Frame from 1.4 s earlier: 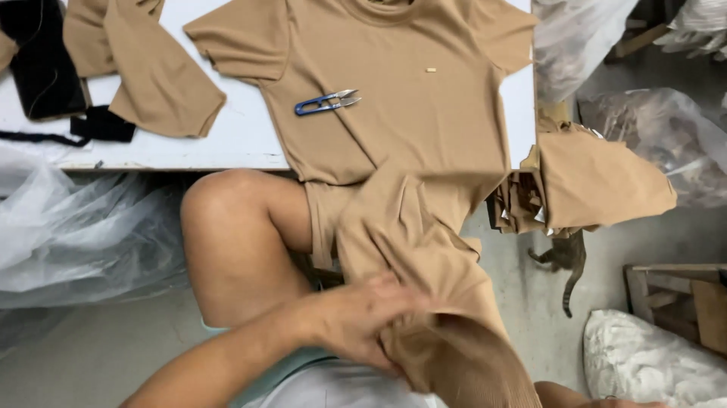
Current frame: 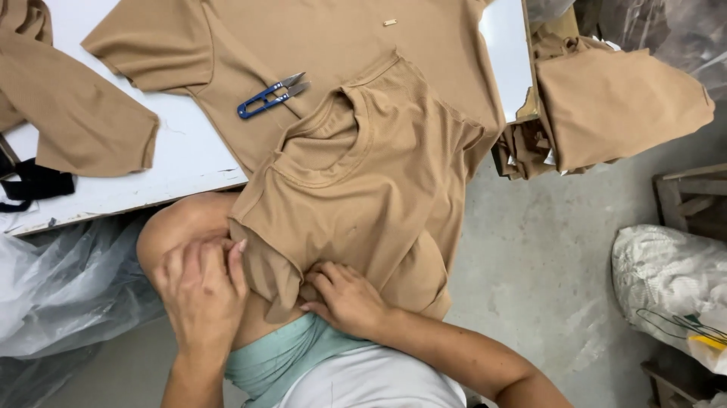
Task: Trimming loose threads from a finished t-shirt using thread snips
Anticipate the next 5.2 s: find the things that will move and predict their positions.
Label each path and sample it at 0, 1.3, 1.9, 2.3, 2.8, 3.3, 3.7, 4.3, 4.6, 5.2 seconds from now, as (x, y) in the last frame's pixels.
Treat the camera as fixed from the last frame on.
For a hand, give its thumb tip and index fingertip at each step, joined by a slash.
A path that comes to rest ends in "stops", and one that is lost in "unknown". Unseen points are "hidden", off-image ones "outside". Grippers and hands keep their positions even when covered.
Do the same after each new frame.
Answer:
blue thread snips: (273, 96) (277, 87) (218, 59) (304, 179) (323, 195) (341, 211) (308, 228) (287, 108) (268, 108) (240, 100)
crumpled tan t-shirt: (358, 204) (364, 178) (344, 187) (369, 182) (377, 174) (379, 186) (383, 219) (377, 186) (362, 169) (334, 158)
left hand: (249, 246)/(229, 250) (293, 88)/(274, 77) (253, 56)/(227, 56) (317, 197)/(314, 183) (330, 260)/(324, 227) (324, 219)/(338, 217) (336, 270)/(332, 245) (316, 104)/(322, 97) (298, 113)/(299, 98) (258, 86)/(261, 83)
right hand: (302, 304)/(307, 277) (372, 177)/(395, 135) (380, 228)/(377, 224) (346, 241)/(352, 222) (356, 232)/(359, 221) (376, 240)/(378, 231) (421, 231)/(400, 221) (466, 139)/(428, 105) (417, 130)/(405, 130) (354, 99)/(354, 102)

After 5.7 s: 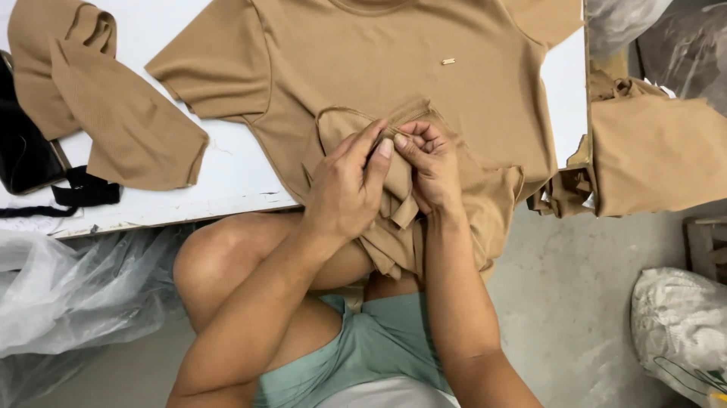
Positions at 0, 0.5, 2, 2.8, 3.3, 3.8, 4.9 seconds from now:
blue thread snips: (370, 153) (388, 156) (387, 150) (387, 151) (383, 157) (377, 151) (363, 137)
left hand: (386, 148)/(387, 116) (401, 153)/(388, 121) (399, 151)/(385, 129) (406, 149)/(387, 129) (404, 151)/(390, 131) (396, 151)/(386, 121) (377, 134)/(377, 122)
right hand: (399, 137)/(405, 130) (411, 136)/(414, 119) (413, 139)/(415, 127) (402, 143)/(411, 129) (390, 151)/(392, 130) (387, 152)/(391, 153) (391, 139)/(392, 138)

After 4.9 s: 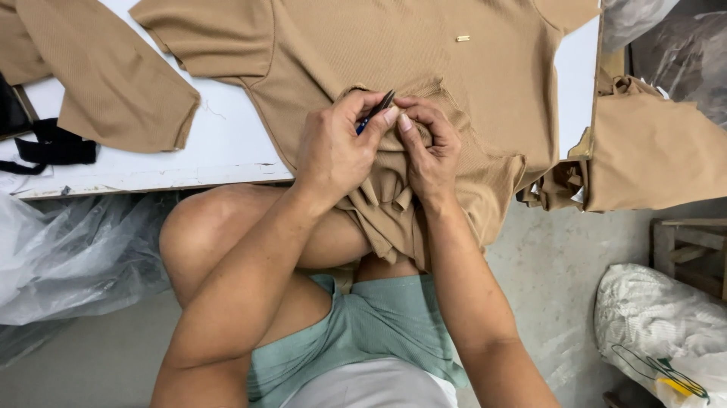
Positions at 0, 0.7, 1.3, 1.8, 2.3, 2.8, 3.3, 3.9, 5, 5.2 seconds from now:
blue thread snips: (371, 113) (370, 125) (375, 119) (371, 115) (374, 127) (386, 133) (372, 125) (380, 134) (401, 133) (403, 137)
crumpled tan t-shirt: (398, 176) (396, 179) (396, 180) (399, 178) (405, 179) (402, 181) (406, 178) (407, 177) (407, 190) (409, 198)
left hand: (387, 111)/(388, 98) (396, 119)/(398, 95) (381, 122)/(366, 128) (379, 119)/(368, 125) (379, 130)/(371, 131) (413, 136)/(405, 114) (405, 116)/(402, 102) (401, 132)/(390, 135) (416, 128)/(413, 124) (422, 134)/(408, 141)
right hand: (398, 119)/(399, 117) (400, 131)/(398, 129) (391, 134)/(392, 134) (397, 135)/(397, 132) (427, 121)/(421, 123) (414, 130)/(411, 129) (424, 128)/(416, 128) (431, 124)/(422, 128) (414, 142)/(414, 129) (414, 148)/(411, 145)

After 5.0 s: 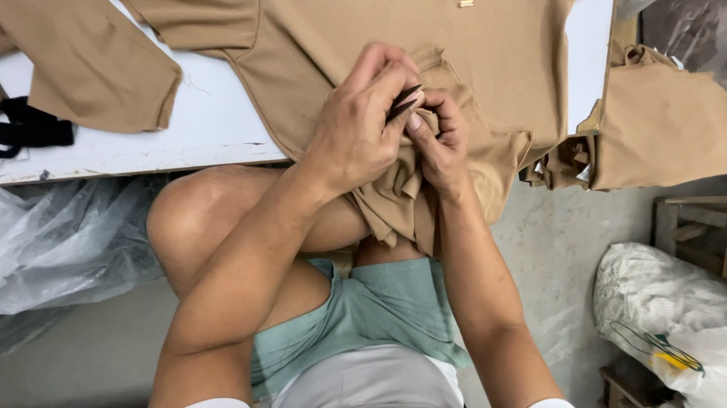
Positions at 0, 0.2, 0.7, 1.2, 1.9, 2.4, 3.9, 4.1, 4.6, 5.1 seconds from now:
blue thread snips: (399, 105) (401, 109) (376, 111) (373, 123) (388, 151) (400, 152) hidden hidden (318, 138) (340, 137)
crumpled tan t-shirt: (406, 168) (408, 177) (409, 189) (415, 205) (431, 202) (423, 203) (405, 203) (388, 231) (392, 232) (398, 223)
left hand: (415, 100)/(412, 95) (422, 105)/(407, 114) (393, 116)/(378, 127) (395, 122)/(391, 124) (436, 147)/(423, 132) (412, 159)/(411, 147) (419, 193)/(410, 211) (351, 160)/(366, 177) (361, 122)/(375, 134) (383, 131)/(387, 150)
right hand: (413, 117)/(413, 102) (413, 123)/(410, 120) (422, 163)/(417, 140) (430, 156)/(426, 150) (483, 137)/(467, 135) (454, 176)/(445, 159) (460, 145)/(480, 140) (447, 174)/(465, 166) (452, 204)/(441, 213) (441, 204)/(449, 201)

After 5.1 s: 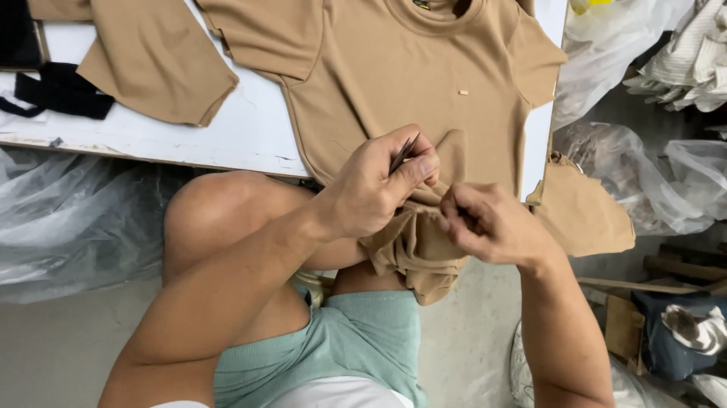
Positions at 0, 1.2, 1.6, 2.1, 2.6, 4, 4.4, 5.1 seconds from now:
blue thread snips: (400, 156) hidden (379, 195) (409, 204) (400, 184) (315, 95) (362, 126) (413, 198)
crumpled tan t-shirt: (420, 236) (466, 235) (436, 230) (421, 238) (428, 245) (422, 236) (424, 252) (427, 248)
left hand: (436, 157)/(434, 172) (423, 233)/(439, 233) (393, 173)/(414, 168) (435, 188)/(434, 190) (428, 183)/(428, 180) (355, 82)/(366, 108) (400, 117)/(409, 142) (426, 197)/(411, 194)
right hand: (447, 228)/(453, 228) (533, 320)/(570, 322) (496, 238)/(518, 236) (451, 197)/(440, 192) (468, 194)/(454, 205) (483, 203)/(481, 221) (394, 191)/(392, 185) (449, 183)/(444, 197)

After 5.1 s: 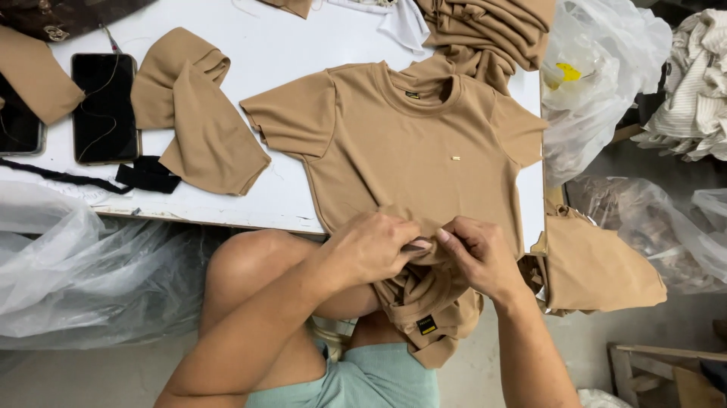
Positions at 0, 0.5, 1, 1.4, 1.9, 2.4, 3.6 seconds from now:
blue thread snips: (410, 246) (378, 232) (369, 214) (377, 250) (387, 243) (368, 222) (353, 222)
crumpled tan t-shirt: (427, 291) (434, 285) (430, 282) (429, 292) (430, 281) (427, 285) (434, 278)
left hand: (420, 245)/(408, 243) (406, 225)/(385, 240) (411, 234)/(396, 209) (405, 247)/(400, 248) (417, 244)/(404, 247) (397, 234)/(399, 221) (383, 194)/(376, 215)
right hand: (442, 232)/(440, 246) (487, 252)/(495, 280) (465, 257)/(456, 261) (436, 256)/(433, 271) (439, 256)/(436, 228) (425, 269)/(422, 241) (494, 241)/(487, 254)

